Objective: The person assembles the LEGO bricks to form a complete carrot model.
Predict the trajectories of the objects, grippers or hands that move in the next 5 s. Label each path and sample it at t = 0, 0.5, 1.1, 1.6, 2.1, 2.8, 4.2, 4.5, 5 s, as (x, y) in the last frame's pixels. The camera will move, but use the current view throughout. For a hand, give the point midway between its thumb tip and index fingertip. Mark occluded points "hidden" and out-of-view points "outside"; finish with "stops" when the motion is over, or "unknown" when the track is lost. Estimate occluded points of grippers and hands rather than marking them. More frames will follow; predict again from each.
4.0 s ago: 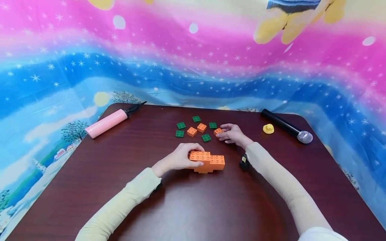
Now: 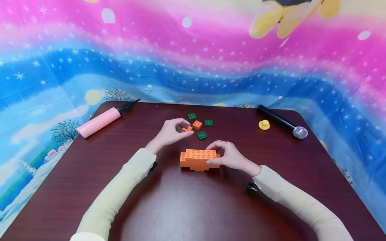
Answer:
small orange LEGO brick: (188, 129) (188, 128) (188, 129) (186, 128) (195, 138) (196, 150) stops
left hand: (189, 130) (187, 128) (185, 129) (184, 128) (192, 139) (195, 151) stops
right hand: (203, 156) (204, 155) (204, 155) (204, 155) (204, 155) (204, 155) (203, 155) (203, 155) (203, 134)

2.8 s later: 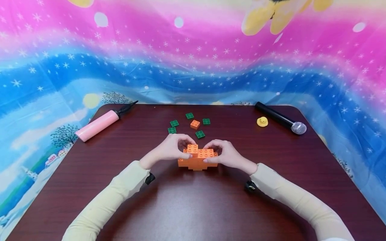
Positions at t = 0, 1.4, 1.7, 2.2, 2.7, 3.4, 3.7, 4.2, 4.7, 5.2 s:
small orange LEGO brick: (195, 125) (195, 125) (195, 125) (195, 125) (194, 124) (196, 123) (207, 131) (205, 148) (203, 149) (203, 150)
right hand: (200, 155) (200, 155) (200, 155) (200, 133) (193, 123) (192, 124) (202, 131) (199, 148) (197, 151) (197, 152)

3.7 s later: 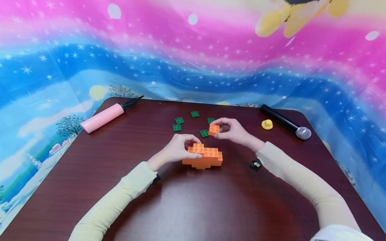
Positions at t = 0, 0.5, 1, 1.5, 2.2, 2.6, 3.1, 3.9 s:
small orange LEGO brick: (214, 130) (212, 147) (209, 148) stops
right hand: (209, 130) (206, 146) (204, 149) (203, 150) (203, 151) (204, 151) (206, 128) (201, 132)

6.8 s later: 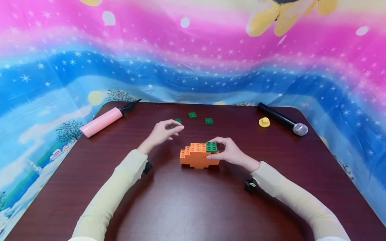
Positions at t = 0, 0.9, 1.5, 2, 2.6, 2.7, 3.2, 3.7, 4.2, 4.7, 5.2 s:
green LEGO plate: hidden (175, 128) (175, 129) (180, 129) (189, 138) (190, 140) (191, 145) stops
left hand: (180, 128) (172, 129) (172, 130) (179, 131) (188, 140) (189, 142) (189, 147) (189, 147) (189, 147) (196, 150) (196, 150)
right hand: (203, 151) (204, 151) (204, 151) (204, 151) (203, 150) (203, 151) (203, 151) (203, 151) (203, 151) (203, 151) (208, 141)

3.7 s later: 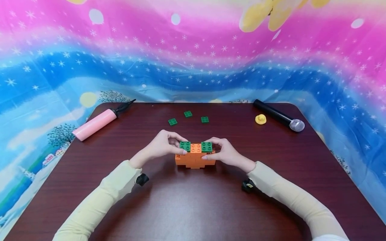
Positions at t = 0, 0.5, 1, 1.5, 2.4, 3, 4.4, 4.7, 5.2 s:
green LEGO plate: (204, 119) (204, 119) (204, 119) (204, 119) (204, 120) (204, 121) (194, 144) stops
left hand: (184, 148) (184, 148) (191, 150) stops
right hand: (198, 151) (198, 151) (198, 151) (203, 140) (203, 118) (201, 122) (192, 146) stops

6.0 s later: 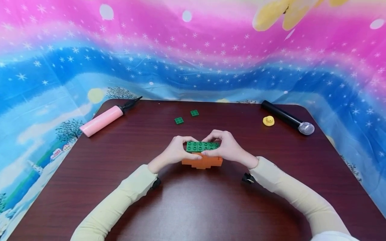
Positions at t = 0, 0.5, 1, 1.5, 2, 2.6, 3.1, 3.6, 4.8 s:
left hand: (198, 151) (198, 151) (198, 151) (199, 151) (199, 152) (198, 151) (178, 122) (175, 121) (180, 121)

